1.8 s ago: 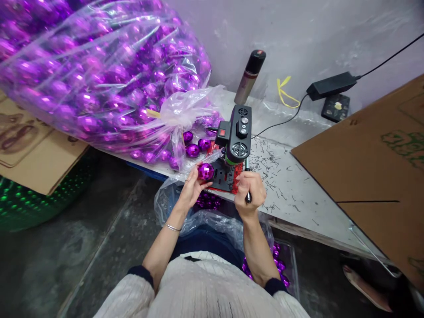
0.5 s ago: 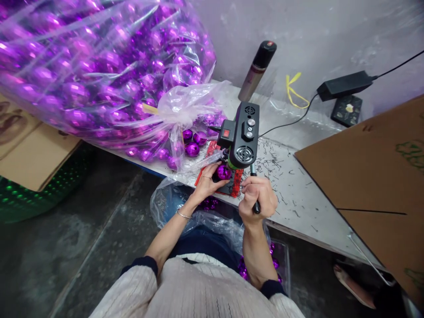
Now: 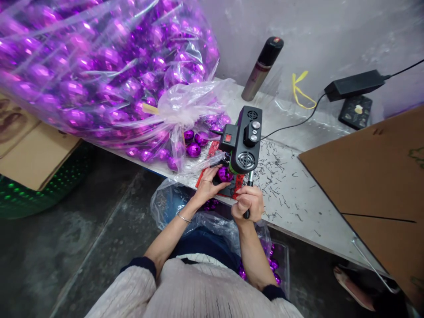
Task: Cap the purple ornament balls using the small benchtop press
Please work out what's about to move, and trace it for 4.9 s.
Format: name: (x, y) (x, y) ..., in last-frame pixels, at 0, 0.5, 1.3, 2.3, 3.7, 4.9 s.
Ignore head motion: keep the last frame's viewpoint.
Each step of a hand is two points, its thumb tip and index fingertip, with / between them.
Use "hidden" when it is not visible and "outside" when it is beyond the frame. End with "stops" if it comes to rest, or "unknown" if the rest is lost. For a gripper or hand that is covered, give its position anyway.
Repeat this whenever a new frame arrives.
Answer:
purple ornament ball: (225, 174) (225, 174) (219, 183) hidden hidden hidden
purple ornament ball: (193, 151) (193, 151) (193, 151) (201, 154) (225, 174) (225, 174)
black press lever: (248, 206) (246, 205) (258, 201) (257, 204) (256, 206) (246, 204)
left hand: (229, 183)/(223, 166) (229, 183)/(223, 166) (224, 194)/(217, 174) (202, 156)/(198, 143) (230, 184)/(224, 165) (230, 184)/(224, 165)
right hand: (243, 200)/(235, 199) (242, 200)/(234, 200) (251, 190)/(241, 195) (251, 191)/(243, 198) (249, 193)/(241, 198) (243, 198)/(234, 198)

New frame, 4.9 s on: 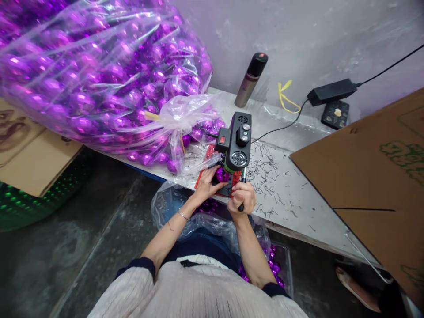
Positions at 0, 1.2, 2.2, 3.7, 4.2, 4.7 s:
purple ornament ball: (197, 134) hidden (202, 154) (223, 174) stops
left hand: (227, 184)/(221, 166) (202, 170)/(206, 169) (202, 147)/(199, 139) (225, 183)/(220, 167) stops

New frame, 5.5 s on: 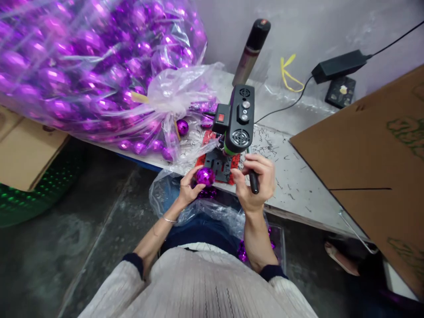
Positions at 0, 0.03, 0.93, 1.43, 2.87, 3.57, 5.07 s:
large bag of purple balls: (97, 62) (97, 62) (97, 62) (97, 62) outside outside outside
left hand: (206, 185)/(203, 167) (204, 188)/(201, 172) (187, 241)/(194, 238) (194, 205)/(197, 205) (130, 119)/(129, 117) (90, 110)/(88, 112) (183, 119)/(183, 98)
right hand: (235, 170)/(241, 163) (235, 173)/(246, 164) (242, 243)/(233, 245) (231, 244)/(228, 234) (170, 148)/(167, 132) (169, 157)/(167, 140) (182, 151)/(176, 139)

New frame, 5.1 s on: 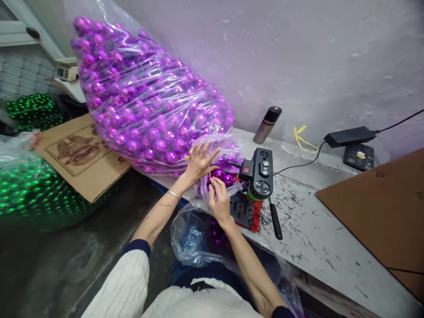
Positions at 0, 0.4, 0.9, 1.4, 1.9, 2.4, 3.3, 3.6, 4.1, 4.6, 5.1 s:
purple ornament ball: hidden hidden hidden (215, 177) (226, 208) (235, 199) (242, 204) (243, 204) (243, 205) (244, 204) (225, 229)
black press lever: (276, 222) (276, 222) (276, 222) (276, 222) (276, 222) (276, 222) (277, 225) (266, 230) (265, 232) (263, 229) (273, 230)
large bag of purple balls: (154, 108) (152, 107) (173, 126) stops
left hand: (214, 164)/(217, 150) (201, 140)/(203, 141) (223, 181)/(221, 170) (216, 176)/(217, 169) (223, 201)/(228, 200) (239, 204)/(232, 190) (247, 214)/(240, 196) (246, 214)/(241, 196) (246, 215)/(240, 197) (247, 214)/(241, 196) (229, 243)/(221, 215)
right hand: (211, 189)/(208, 178) (208, 179)/(206, 170) (202, 220)/(194, 211) (216, 246)/(207, 235) (225, 254)/(218, 242) (224, 257)/(217, 247) (260, 228)/(276, 217) (262, 223)/(257, 227) (262, 226)/(254, 228) (260, 225)/(254, 228) (265, 218)/(260, 225)

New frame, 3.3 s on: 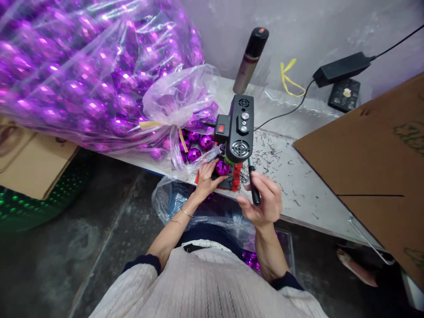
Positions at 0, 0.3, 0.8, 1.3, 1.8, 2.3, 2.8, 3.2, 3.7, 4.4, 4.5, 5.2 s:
purple ornament ball: (223, 167) (223, 168) (223, 168) (224, 167) (206, 195) hidden hidden hidden hidden hidden hidden hidden
purple ornament ball: (194, 155) (194, 155) (194, 155) (194, 155) (194, 155) (197, 160) (200, 165) (207, 177) (217, 169) (223, 167) stops
black press lever: (255, 188) (245, 194) (244, 194) (242, 192) (251, 193) (251, 193) (252, 192) (253, 192) (259, 188) (257, 192) (254, 192) (244, 194)
left hand: (227, 177)/(220, 159) (227, 177)/(220, 160) (227, 177)/(220, 160) (228, 176)/(220, 159) (212, 206)/(201, 183) (206, 155)/(200, 148) (192, 161)/(200, 153) (208, 177)/(206, 169) (222, 176)/(215, 161) (228, 175)/(221, 158) stops
right hand: (238, 194)/(255, 181) (240, 187)/(235, 191) (240, 190)/(233, 191) (238, 189)/(233, 191) (243, 181)/(238, 189) (244, 181)/(237, 188) (245, 179)/(239, 187) (245, 178)/(240, 187) (250, 173)/(243, 183) (248, 177)/(241, 184) (247, 179)/(240, 186) (238, 189)/(232, 189)

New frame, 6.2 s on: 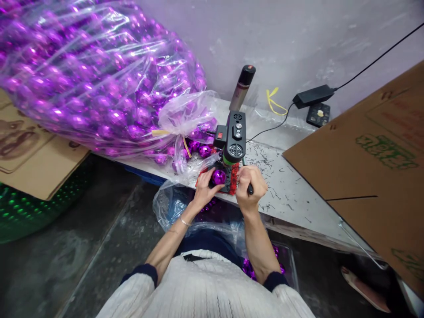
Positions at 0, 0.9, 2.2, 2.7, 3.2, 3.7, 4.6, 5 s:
purple ornament ball: (205, 151) (206, 147) (221, 173) (221, 174) (222, 174) (222, 174) (216, 206) hidden
black press lever: (249, 184) (244, 189) (252, 183) (242, 191) (241, 193) (240, 193) (245, 190) (243, 189)
left hand: (224, 188)/(216, 170) (211, 146)/(207, 141) (226, 182)/(220, 166) (225, 182)/(220, 167) (226, 184)/(220, 167) (226, 183)/(220, 167) (222, 218)/(218, 197) (199, 148)/(204, 148)
right hand: (244, 175)/(236, 182) (238, 179)/(232, 186) (245, 172)/(238, 180) (236, 183)/(231, 187) (236, 188)/(230, 189) (236, 188)/(230, 190) (240, 181)/(233, 188) (239, 180)/(232, 188)

